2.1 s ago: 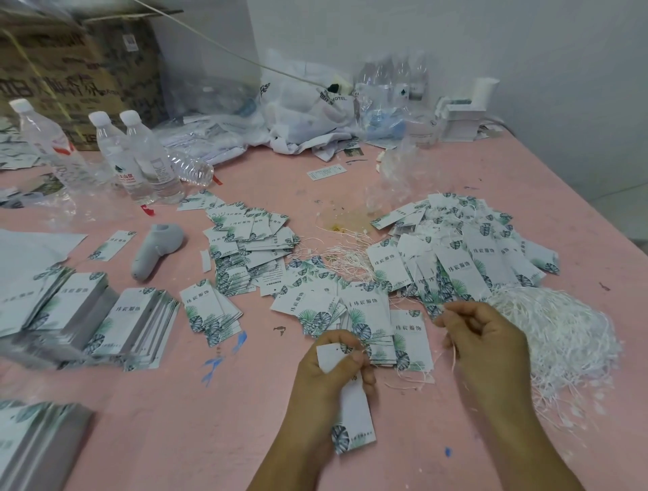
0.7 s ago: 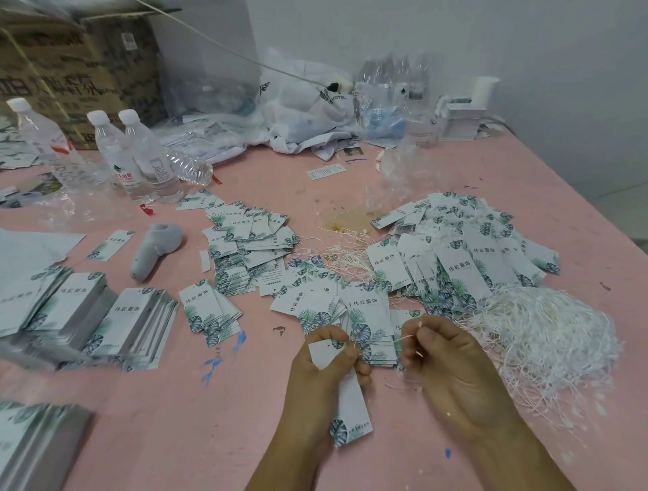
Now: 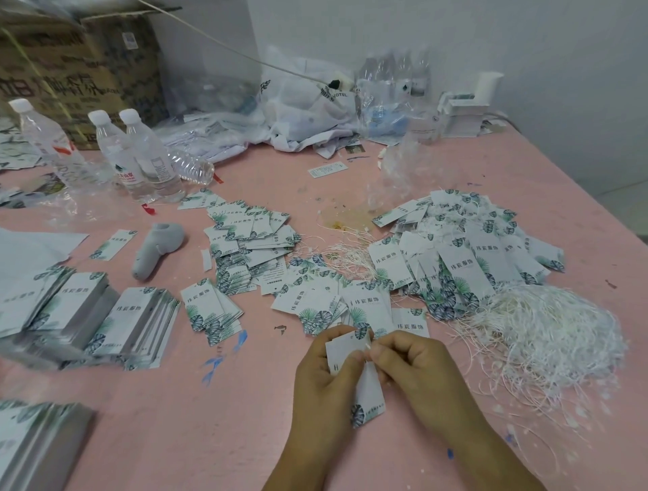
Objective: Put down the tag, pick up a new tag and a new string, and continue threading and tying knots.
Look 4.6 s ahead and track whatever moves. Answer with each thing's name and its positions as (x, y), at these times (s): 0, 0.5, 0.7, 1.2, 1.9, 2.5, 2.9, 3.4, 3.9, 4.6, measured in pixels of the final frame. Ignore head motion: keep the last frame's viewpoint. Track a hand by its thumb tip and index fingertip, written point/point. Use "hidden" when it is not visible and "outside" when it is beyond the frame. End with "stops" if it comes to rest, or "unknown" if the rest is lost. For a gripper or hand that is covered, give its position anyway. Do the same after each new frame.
white leaf-print tag: (364, 383) (374, 383) (377, 386) (373, 383) (390, 389) (391, 412) (377, 405) (387, 406) (395, 413) hidden
white leaf-print tag: hidden (341, 364) (347, 369) (350, 383) (357, 383) (348, 377) (344, 374) (343, 371) (349, 371) (362, 376)
white string with fastener: (369, 346) hidden hidden hidden hidden (384, 349) (372, 350) (367, 342) (367, 345) hidden
left hand: (363, 353)/(357, 334) (377, 353)/(374, 336) (380, 359)/(378, 332) (360, 349)/(377, 336) (381, 356)/(384, 339) (381, 364)/(376, 339) (375, 355)/(363, 333) (365, 349)/(353, 329) (367, 352)/(361, 329) (372, 364)/(373, 348)
right hand: (371, 348)/(368, 364) (371, 342)/(370, 360) (375, 343)/(375, 363) (380, 347)/(380, 368) (378, 344)/(388, 370) (375, 362)/(395, 369) (371, 364)/(382, 365) (371, 342)/(373, 335) (369, 352)/(369, 350) (372, 358)/(371, 352)

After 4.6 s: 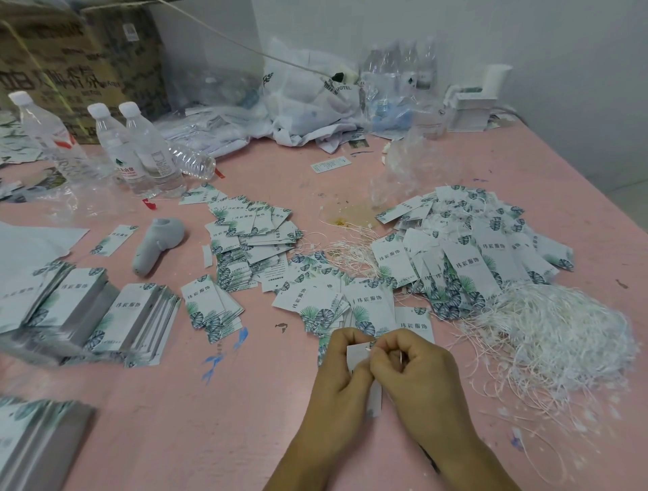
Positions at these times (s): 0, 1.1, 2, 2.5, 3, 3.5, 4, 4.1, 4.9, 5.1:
white leaf-print tag: hidden (377, 376) (383, 384) (387, 384) (389, 383) (382, 387) stops
white leaf-print tag: (364, 377) (355, 378) (379, 384) hidden hidden hidden hidden hidden hidden hidden
white string with fastener: hidden (341, 332) (399, 351) (388, 361) (387, 356) (385, 361) (382, 350) stops
left hand: (374, 364)/(376, 349) (332, 326)/(339, 327) (341, 333)/(346, 331) (371, 359)/(370, 341) (370, 355)/(378, 351) (371, 351)/(369, 357) (379, 351)/(376, 360) (376, 350)/(376, 360) (375, 348)/(373, 355) (379, 351)/(375, 354)
right hand: (375, 358)/(373, 352) (417, 337)/(404, 329) (414, 336)/(395, 315) (390, 353)/(381, 330) (384, 347)/(385, 336) (379, 356)/(388, 339) (379, 352)/(385, 340) (384, 353)/(386, 340) (377, 353)/(379, 339) (378, 351)/(376, 341)

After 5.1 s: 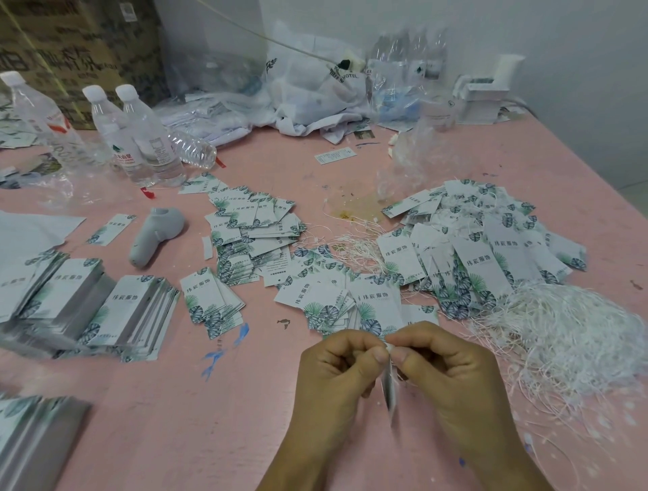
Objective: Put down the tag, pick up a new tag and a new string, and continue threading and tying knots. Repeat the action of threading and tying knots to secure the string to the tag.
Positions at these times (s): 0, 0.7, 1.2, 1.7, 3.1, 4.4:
white leaf-print tag: (391, 389) (355, 404) (373, 399) (388, 380) (384, 321) (388, 344)
white string with fastener: (389, 350) (338, 351) (328, 333) (330, 325) hidden hidden
left hand: (388, 353)/(383, 355) (341, 316)/(342, 335) (326, 318)/(314, 329) (315, 313)/(326, 317) (363, 351)/(369, 354) (317, 329)/(335, 329)
right hand: (387, 352)/(386, 342) (356, 389)/(348, 345) (373, 361)/(374, 378) (382, 370)/(371, 351) (389, 326)/(404, 337) (331, 299)/(344, 299)

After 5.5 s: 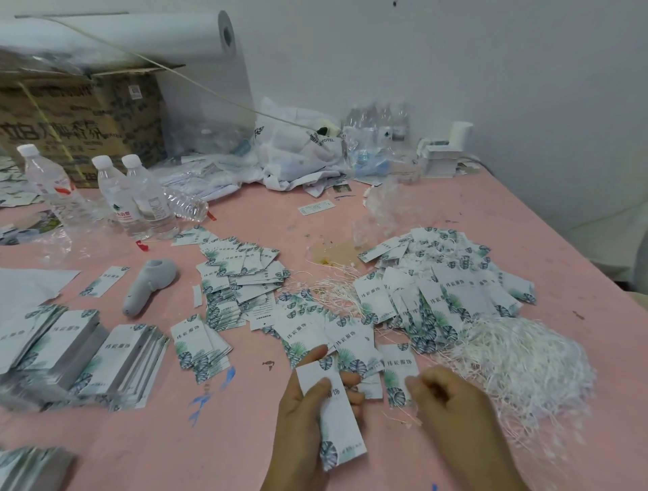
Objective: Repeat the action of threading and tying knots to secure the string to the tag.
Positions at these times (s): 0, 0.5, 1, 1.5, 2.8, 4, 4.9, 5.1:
white leaf-print tag: (336, 413) (339, 414) (336, 426) (337, 421) (340, 418) (360, 417) (365, 429) (360, 433)
white string with fastener: hidden (440, 366) (357, 370) (343, 377) (404, 353) hidden hidden (353, 384)
left hand: (332, 383)/(331, 350) (339, 381)/(335, 356) (352, 391)/(340, 373) (353, 387)/(340, 375) (334, 393)/(344, 367) (343, 380)/(350, 368) (364, 392)/(347, 374) (354, 389)/(340, 375)
right hand: (402, 383)/(414, 396) (443, 368)/(443, 379) (354, 370)/(354, 375) (344, 394)/(344, 392) (404, 352)/(391, 345) (358, 377)/(358, 389) (351, 387)/(369, 407) (355, 381)/(363, 405)

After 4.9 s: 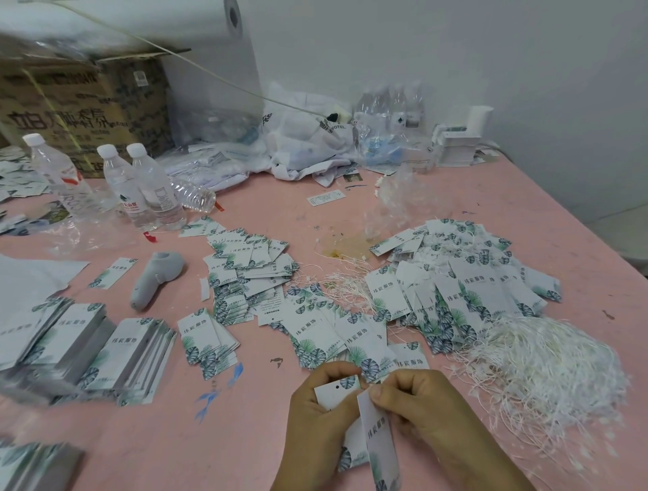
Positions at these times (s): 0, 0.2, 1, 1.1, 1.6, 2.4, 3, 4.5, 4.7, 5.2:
white leaf-print tag: (379, 437) (374, 442) (383, 455) (383, 456) (383, 456) (403, 468) (395, 444) (413, 453) (412, 453) (405, 448)
white leaf-print tag: (344, 417) (342, 415) (337, 412) (338, 412) (347, 403) (368, 422) (350, 420) (386, 439) (386, 433) (376, 430)
white string with fastener: hidden (366, 387) (357, 382) (357, 383) (387, 391) (357, 383) (336, 377) (367, 391) (368, 389) (376, 385)
left hand: (378, 396)/(360, 376) (367, 393)/(352, 377) (362, 389)/(346, 371) (363, 388)/(347, 371) (356, 397)/(354, 391) (372, 392)/(365, 384) (325, 365)/(332, 373) (376, 406)/(376, 387) (375, 403)/(374, 387) (373, 400)/(369, 387)
right hand: (364, 390)/(383, 413) (368, 384)/(376, 410) (358, 392)/(356, 378) (358, 392)/(354, 380) (363, 389)/(365, 398) (366, 387)/(366, 387) (394, 398)/(393, 392) (383, 385)/(374, 374) stops

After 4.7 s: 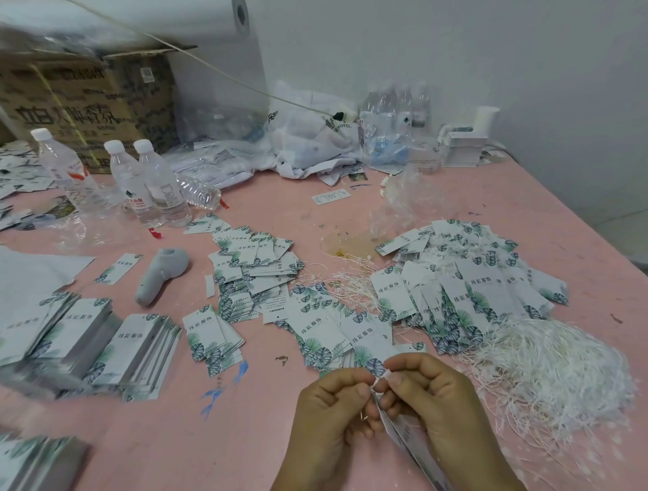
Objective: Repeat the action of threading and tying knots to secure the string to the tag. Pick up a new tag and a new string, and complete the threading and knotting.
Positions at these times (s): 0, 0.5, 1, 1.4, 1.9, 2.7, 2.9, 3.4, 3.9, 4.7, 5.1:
white leaf-print tag: (419, 454) (412, 448) (403, 447) (403, 448) (402, 450) (402, 451) (403, 450) (405, 449) (390, 436) (387, 391) (438, 330)
white leaf-print tag: (393, 433) (382, 430) (369, 434) (369, 437) (369, 439) (369, 440) (370, 439) (371, 438) hidden hidden hidden
white string with fastener: (375, 389) (382, 385) (379, 384) (377, 387) (375, 387) (375, 387) (376, 387) (376, 388) (341, 379) hidden hidden
left hand: (382, 403)/(380, 387) (380, 400)/(376, 387) (378, 392)/(376, 383) (373, 390)/(372, 390) (375, 393)/(373, 396) (375, 394)/(373, 395) (382, 395)/(376, 395) (387, 402)/(380, 399) (350, 386)/(344, 380) (382, 393)/(379, 398) (376, 394)/(375, 384)
right hand: (386, 383)/(382, 374) (385, 384)/(383, 375) (384, 381)/(383, 375) (379, 385)/(378, 372) (376, 392)/(373, 379) (376, 392)/(373, 379) (377, 392)/(374, 381) (378, 391)/(372, 384) (367, 419)/(359, 366) (387, 384)/(378, 366) (438, 325)/(433, 315)

